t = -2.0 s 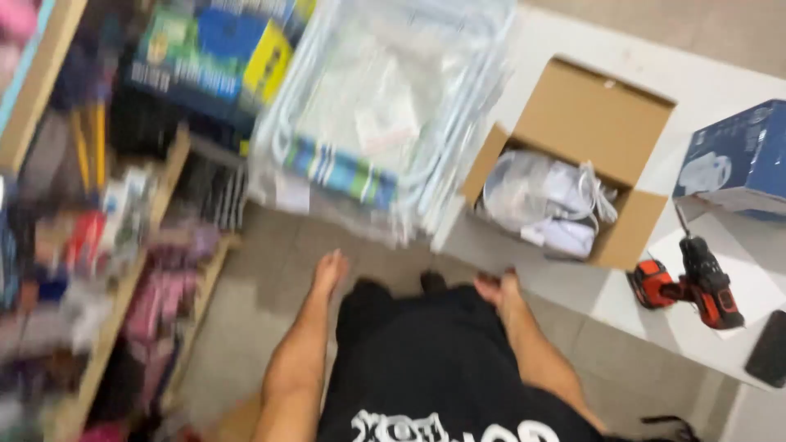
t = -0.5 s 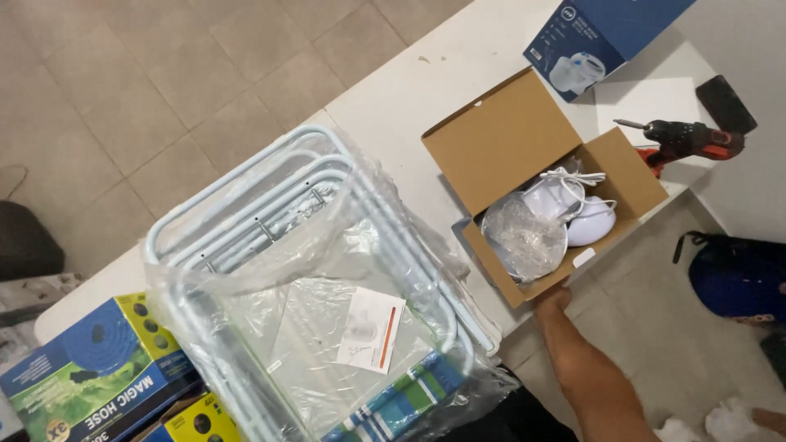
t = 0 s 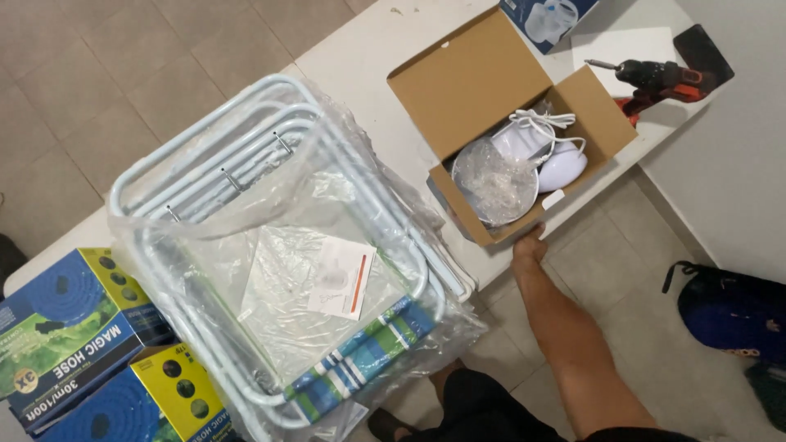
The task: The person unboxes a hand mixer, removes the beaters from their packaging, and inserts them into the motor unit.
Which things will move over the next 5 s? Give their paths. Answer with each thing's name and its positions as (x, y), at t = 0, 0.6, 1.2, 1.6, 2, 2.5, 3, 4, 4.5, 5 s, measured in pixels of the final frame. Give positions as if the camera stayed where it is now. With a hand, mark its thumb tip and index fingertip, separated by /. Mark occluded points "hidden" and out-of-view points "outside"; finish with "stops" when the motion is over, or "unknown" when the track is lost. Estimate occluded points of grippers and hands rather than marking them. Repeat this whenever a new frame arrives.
white folding table: (362, 166) (359, 170) (381, 190) stops
orange and black cordless drill: (657, 83) (657, 83) (657, 83) (657, 83) (657, 83) (657, 83) (640, 90) (684, 99) stops
open cardboard box: (510, 147) (510, 147) (510, 147) (510, 147) (510, 147) (510, 147) (510, 147) (508, 148) (500, 149) (465, 121)
right hand: (545, 222)/(532, 238) (540, 217)/(527, 233) (502, 381)/(495, 379) (604, 346)/(596, 335) (677, 260)/(662, 246) (710, 128)/(711, 98) (667, 104)/(663, 89) (598, 158)/(585, 125) (584, 160)/(589, 114) (546, 131)/(538, 109)

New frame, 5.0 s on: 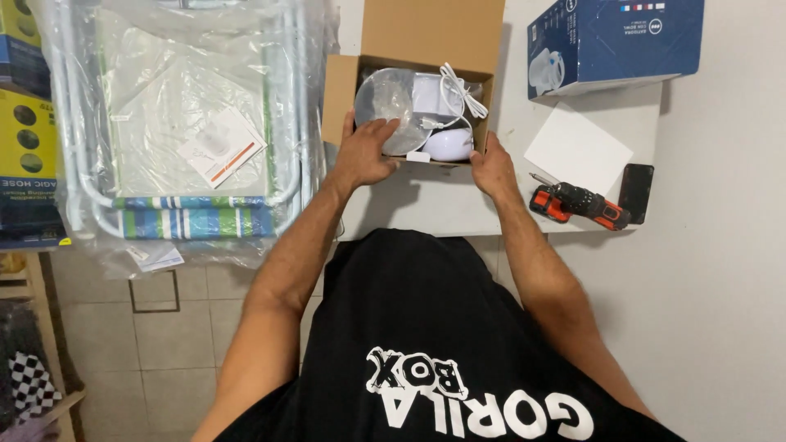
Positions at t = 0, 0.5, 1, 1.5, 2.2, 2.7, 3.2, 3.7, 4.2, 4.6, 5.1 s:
white and blue hand mixer: (448, 145) (448, 145) (448, 145) (448, 145) (444, 162) (435, 214) (408, 221) (398, 203) (405, 212) (421, 206) (407, 205)
piece of bubble wrap: (392, 108) (382, 153) (377, 203) (351, 188) stops
left hand: (398, 163)/(396, 123) (374, 143)/(377, 143) (389, 203)/(382, 182) (401, 215)/(404, 195) (405, 212)/(408, 186) (422, 219)/(427, 196) (400, 229)/(402, 216) (430, 215)/(429, 206) (430, 211)/(433, 195) (379, 220)/(373, 180) (402, 219)/(371, 159)
right hand: (473, 154)/(483, 134) (477, 175)/(490, 152) (446, 204)/(446, 187) (450, 125)/(469, 96) (529, 126)/(531, 110) (586, 167)/(585, 215) (484, 216)/(488, 204) (449, 224)/(459, 187) (433, 208)/(437, 201) (443, 194)/(445, 194) (439, 194)/(436, 179)

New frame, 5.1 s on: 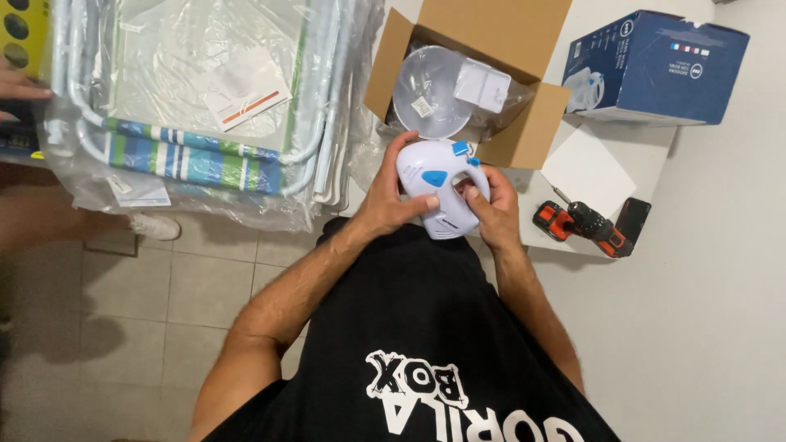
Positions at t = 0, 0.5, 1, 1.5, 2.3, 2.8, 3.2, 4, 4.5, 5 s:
open cardboard box: (469, 83) (469, 83) (469, 83) (469, 83) (469, 83) (469, 83) (469, 83) (469, 83) (469, 83) (436, 84)
white and blue hand mixer: (440, 187) (434, 198) (415, 203) (413, 187) (423, 193) (424, 202) (446, 201) (456, 169) (460, 190) (460, 190)
white mixing bowl with stand: (442, 91) (442, 91) (442, 91) (442, 91) (442, 91) (442, 91) (442, 91) (442, 91) (429, 80) (411, 98)
clear plastic bag: (462, 93) (462, 93) (462, 93) (462, 93) (462, 93) (462, 93) (462, 93) (462, 93) (454, 79) (436, 96)
left hand: (439, 200)/(415, 131) (443, 204)/(426, 147) (419, 199)/(413, 149) (413, 184)/(401, 130) (427, 211)/(409, 144) (425, 201)/(399, 161) (434, 169)/(428, 140) (462, 95)/(485, 58) (451, 90)/(482, 50) (432, 104)/(461, 70)
right hand: (473, 183)/(470, 167) (474, 180)/(471, 147) (453, 204)/(470, 196) (467, 164)/(449, 163) (460, 186)/(453, 166) (438, 188)/(451, 155) (454, 195)/(452, 176) (456, 176)/(455, 168) (477, 166)/(461, 146) (450, 158)/(450, 163)

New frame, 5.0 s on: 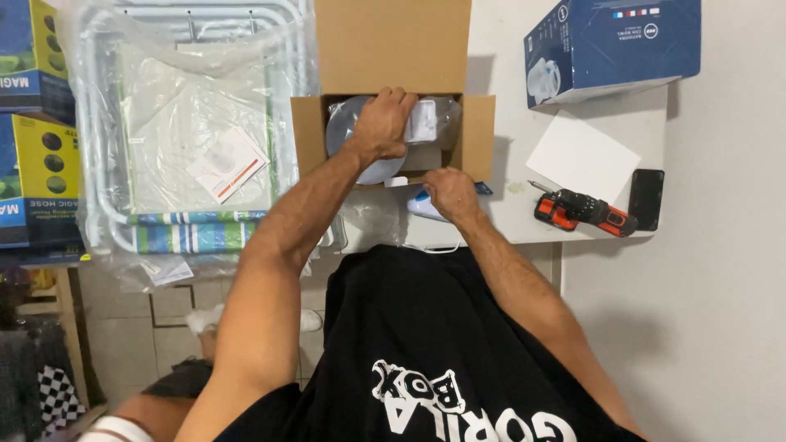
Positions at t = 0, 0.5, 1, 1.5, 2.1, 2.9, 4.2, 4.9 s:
open cardboard box: (393, 120) (394, 119) (394, 117) (392, 122) (404, 129) (404, 127) (362, 124) (362, 124)
white mixing bowl with stand: (375, 138) (374, 138) (374, 136) (370, 140) (383, 152) (386, 146) (379, 138) (347, 163)
clear plastic bag: (395, 130) (395, 131) (397, 131) (389, 136) (395, 146) (402, 140) (396, 126) (403, 134)
small barcode label: hidden hidden hidden hidden (358, 175) (347, 174) (294, 200) (245, 277)
left hand: (394, 138)/(411, 102) (390, 144)/(410, 105) (396, 149)/(414, 112) (405, 149)/(415, 111) (335, 133)/(320, 106) (346, 110)/(335, 99) (308, 165)/(352, 126) (305, 189)/(332, 192)
right hand: (427, 180)/(429, 185) (419, 181)/(425, 191) (417, 181)/(422, 189) (423, 159)/(428, 103) (433, 151)/(436, 102) (449, 138)/(460, 99) (457, 121)/(468, 57) (470, 119)/(483, 53)

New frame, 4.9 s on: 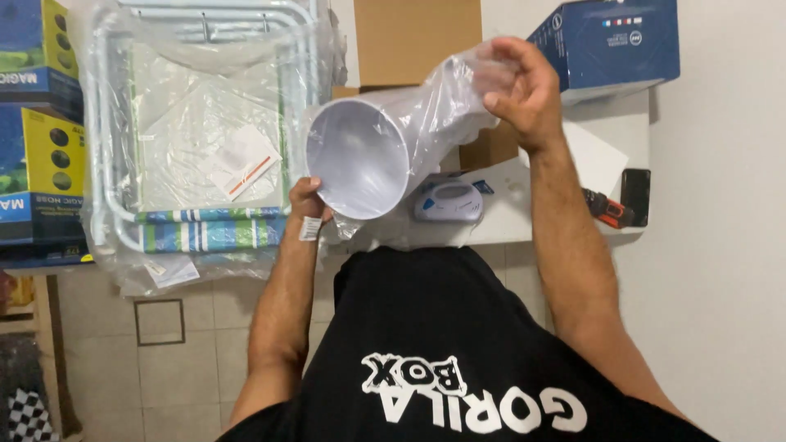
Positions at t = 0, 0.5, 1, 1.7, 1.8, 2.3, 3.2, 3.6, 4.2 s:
white mixing bowl with stand: (368, 156) (361, 144) (401, 105) (472, 119) (474, 118) (467, 118) (567, 142) (614, 148) (612, 171)
clear plastic bag: (420, 129) (413, 127) (434, 107) (427, 111) (426, 112) (456, 124) (269, 87) (387, 94) (417, 131)
wrapped metal beaters: hidden hidden hidden hidden hidden hidden (545, 131) (600, 131) (588, 157)
left hand: (320, 188)/(344, 191) (309, 164)/(340, 139) (323, 125)/(345, 120) (266, 87)/(276, 100) (258, 86)/(268, 97) (333, 109)/(340, 108) (130, 85)/(132, 93) (418, 136)/(419, 134) (422, 161)/(418, 153)
right hand: (489, 108)/(498, 51) (461, 126)/(482, 74) (465, 144)/(484, 90) (501, 167)/(520, 133) (503, 169)/(523, 136) (518, 176)/(537, 153) (605, 220)/(635, 155) (643, 246)/(670, 186) (649, 258)/(678, 203)

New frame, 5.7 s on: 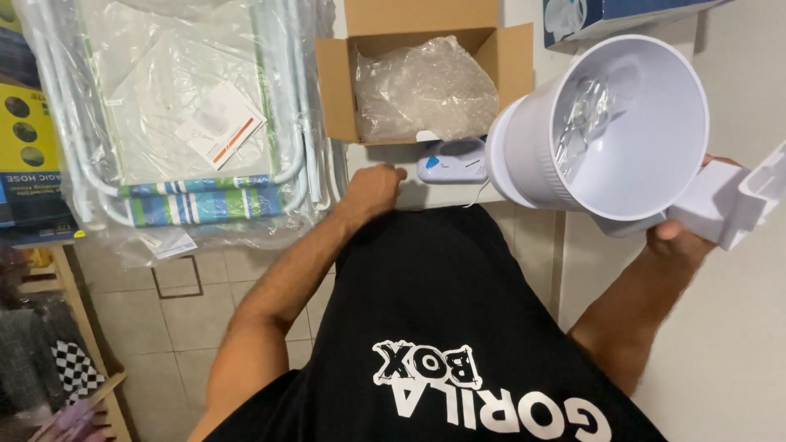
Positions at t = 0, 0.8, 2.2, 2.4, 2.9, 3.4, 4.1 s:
white mixing bowl with stand: hidden (582, 135) (477, 138) (429, 127) (389, 103) (402, 109) (405, 107)
wrapped metal beaters: hidden (547, 125) (457, 136) (419, 126) (381, 106) (391, 110) (394, 103)
left hand: (397, 186)/(404, 178) (406, 191)/(411, 184) (406, 106)/(429, 86) (399, 128)/(391, 78) (373, 114)/(354, 85) (372, 109)/(364, 85) (388, 125)/(391, 112)

